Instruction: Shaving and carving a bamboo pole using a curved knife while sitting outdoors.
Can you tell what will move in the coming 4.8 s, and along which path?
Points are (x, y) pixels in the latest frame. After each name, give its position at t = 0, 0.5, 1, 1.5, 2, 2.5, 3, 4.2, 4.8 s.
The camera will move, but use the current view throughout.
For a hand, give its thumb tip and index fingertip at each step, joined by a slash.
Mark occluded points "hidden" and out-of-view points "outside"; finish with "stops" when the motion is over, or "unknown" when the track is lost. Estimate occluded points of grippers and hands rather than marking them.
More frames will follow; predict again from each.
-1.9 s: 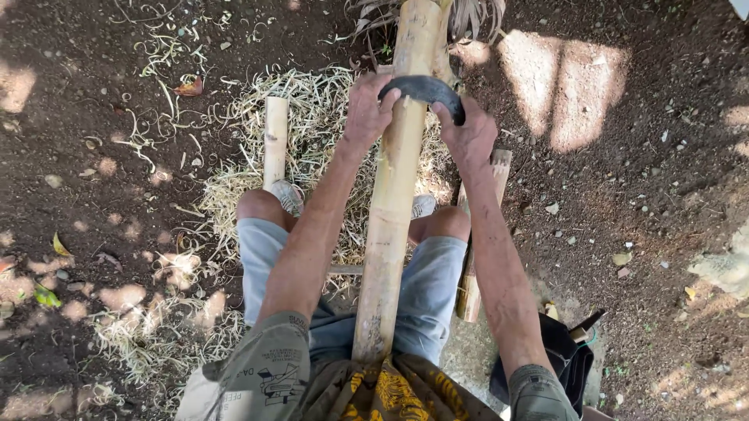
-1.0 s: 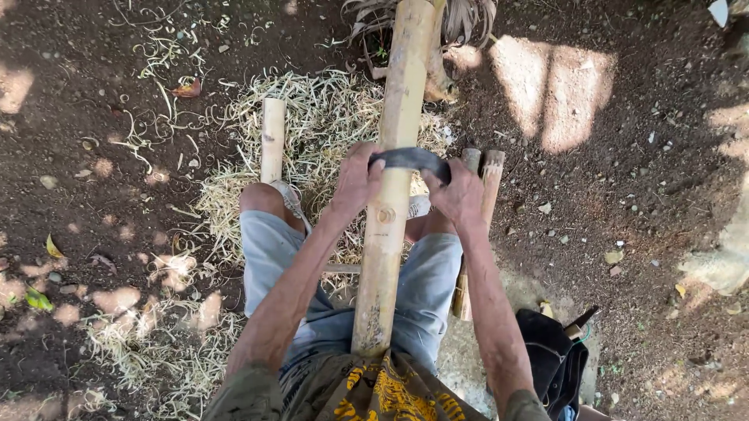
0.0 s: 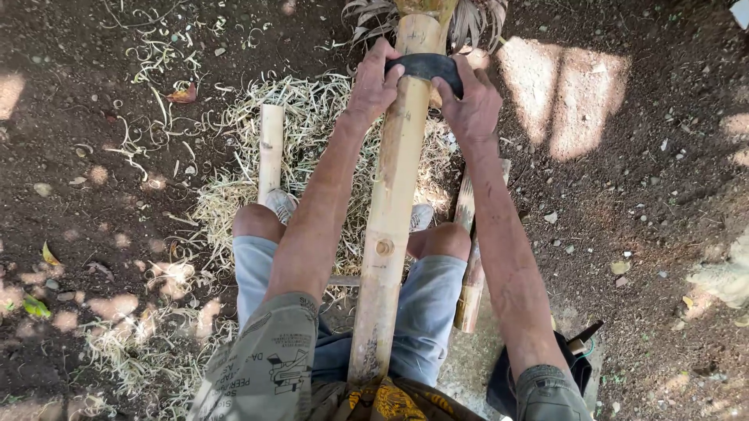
curved sickle knife: (435, 66) (430, 136) (427, 251) (471, 284) (478, 310) (472, 287) (492, 276) (456, 148) (459, 62)
long bamboo pole: (393, 196) (393, 196) (393, 196) (398, 221) (400, 234) (405, 226) (407, 235) (388, 203) (388, 203)
left hand: (399, 67)/(394, 56) (395, 134)/(389, 136) (381, 262)/(378, 248) (389, 371)/(397, 337) (414, 392)/(402, 353) (418, 378)/(401, 336) (426, 377)/(417, 340) (433, 130)/(428, 106) (422, 59)/(418, 43)
right hand: (434, 81)/(451, 56) (429, 150)/(447, 130) (419, 262)/(432, 237) (469, 304)/(482, 290) (473, 329)/(488, 316) (465, 305)/(481, 294) (490, 303)/(491, 289) (445, 152)/(461, 141) (450, 73)/(473, 54)

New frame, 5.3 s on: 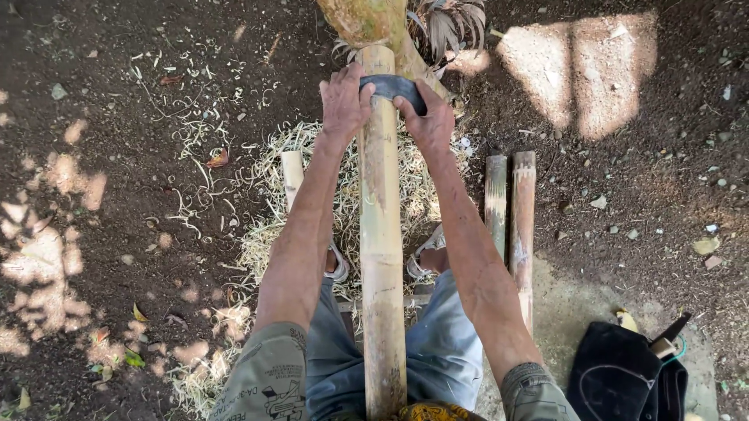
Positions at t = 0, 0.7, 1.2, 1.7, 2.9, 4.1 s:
curved sickle knife: (404, 88) (409, 154) (412, 220) (411, 226) (412, 204) (400, 105)
left hand: (371, 89)/(364, 76) (378, 154)/(368, 141) (377, 221)/(367, 210) (372, 231)/(365, 224) (372, 211)/(361, 201) (369, 111)/(359, 108)
right hand: (393, 102)/(418, 81) (400, 165)/(419, 146) (400, 229)/(417, 209) (403, 238)/(418, 213) (400, 214)/(418, 198) (396, 118)/(418, 96)

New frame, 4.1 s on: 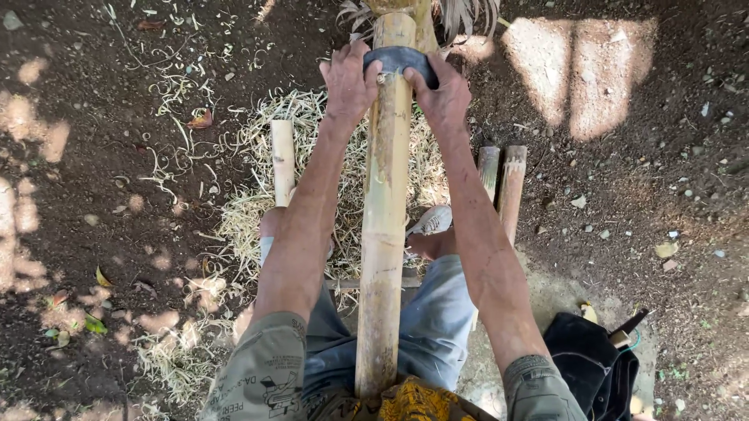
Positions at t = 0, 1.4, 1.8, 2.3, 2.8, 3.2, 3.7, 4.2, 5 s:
curved sickle knife: (412, 60) (409, 224) (417, 115) (416, 59) (417, 96) (415, 160) (411, 235) (422, 105) (413, 82)
left hand: (379, 63)/(370, 59) (371, 235)/(360, 222) (381, 116)/(376, 121) (383, 68)/(373, 58) (384, 103)/(374, 96) (382, 164)/(372, 158) (376, 244)/(363, 232) (366, 113)/(364, 114) (375, 84)/(360, 84)
right hand: (407, 72)/(431, 52) (404, 237)/(422, 214) (413, 127)/(437, 103) (409, 75)/(434, 53) (409, 108)/(430, 90) (408, 173)/(429, 153) (405, 248)/(422, 228) (444, 128)/(448, 115) (436, 112)/(445, 101)

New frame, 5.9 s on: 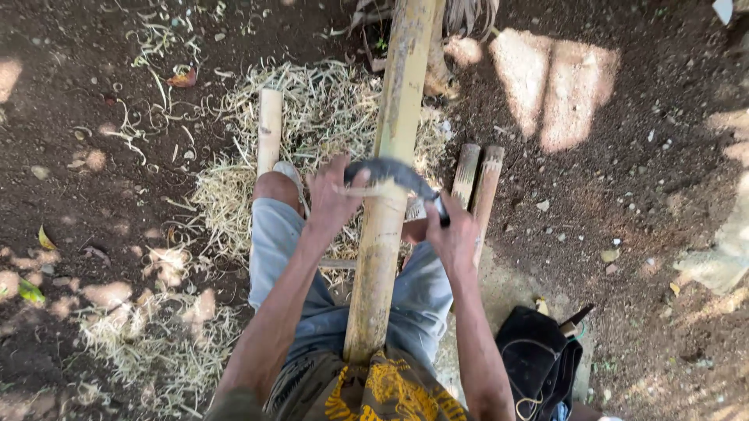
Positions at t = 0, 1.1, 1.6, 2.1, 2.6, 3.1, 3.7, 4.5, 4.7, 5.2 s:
curved sickle knife: (412, 179) (419, 142) (412, 205) (423, 66) (420, 40) (415, 123) (425, 150) (442, 43) (442, 66) (432, 161)
left hand: (367, 171)/(351, 177) (368, 140)/(356, 136) (362, 203)/(348, 196) (368, 64)/(362, 66) (366, 42)/(363, 40) (364, 123)/(352, 112) (371, 156)/(364, 145) (399, 38)/(393, 36) (400, 59)/(395, 60) (386, 150)/(380, 141)
right hand: (430, 205)/(444, 193) (439, 167)/(445, 166) (431, 226)/(440, 222) (444, 88)/(453, 96) (439, 60)/(454, 58) (434, 145)/(446, 149) (448, 171)/(462, 163) (464, 71)/(474, 77) (462, 95)/(478, 95) (452, 191)/(461, 191)

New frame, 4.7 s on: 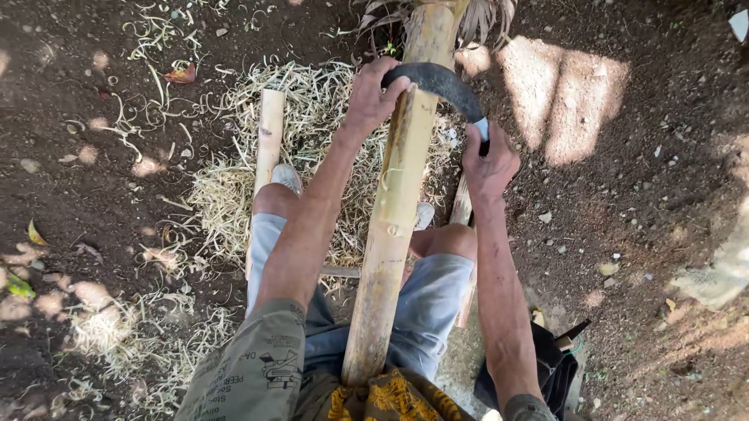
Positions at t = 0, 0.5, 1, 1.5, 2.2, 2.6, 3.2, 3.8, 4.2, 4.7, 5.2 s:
curved sickle knife: (453, 89) (438, 188) (424, 264) (466, 270) (454, 223) (445, 143) (459, 61) (454, 127) (440, 214) (439, 182) (453, 82)
long bamboo pole: (398, 193) (398, 193) (398, 193) (401, 215) (394, 201) (376, 197) stops
left hand: (409, 79)/(404, 78) (391, 176)/(385, 164) (318, 278)/(325, 264) (399, 367)/(379, 319) (389, 320)/(360, 280) (409, 117)/(404, 102) (419, 27)/(416, 22) (417, 96)/(411, 98) (401, 196)/(399, 196) (390, 158)/(388, 166) (406, 57)/(403, 57)
right hand: (473, 122)/(489, 122) (457, 221)/(466, 220) (443, 308)/(440, 307) (464, 330)/(449, 334) (459, 278)/(447, 279) (450, 178)/(452, 182) (465, 95)/(464, 108) (456, 158)/(457, 173) (443, 238)/(448, 245) (439, 197)/(450, 190) (454, 98)/(469, 88)

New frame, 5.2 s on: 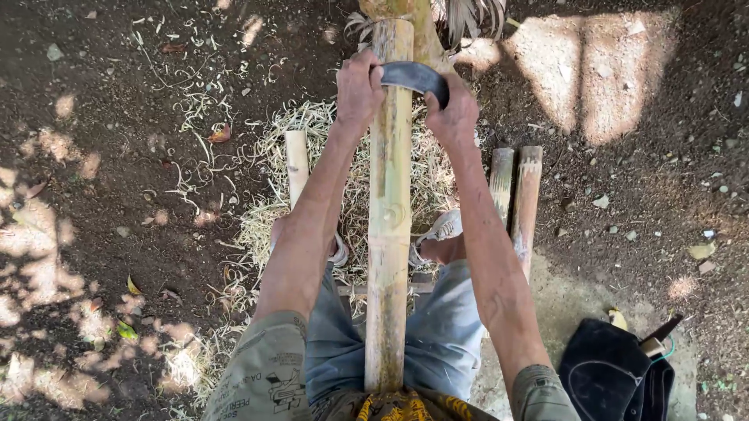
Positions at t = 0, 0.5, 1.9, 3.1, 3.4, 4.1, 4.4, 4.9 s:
curved sickle knife: (426, 78) (422, 50) (426, 218) (434, 159) (432, 193) (451, 243) (458, 227) (452, 160)
left hand: (378, 67)/(375, 68) (388, 47)/(384, 44) (382, 218)/(378, 217) (395, 160)/(389, 149) (391, 199)/(385, 189) (396, 249)/(395, 244) (388, 235)/(389, 222) (387, 185)/(381, 164)
right hand: (428, 93)/(441, 79) (415, 63)/(443, 42) (415, 228)/(434, 208) (422, 165)/(442, 168) (419, 200)/(441, 191) (440, 244)/(472, 238) (468, 222)/(488, 218) (454, 173)/(476, 167)

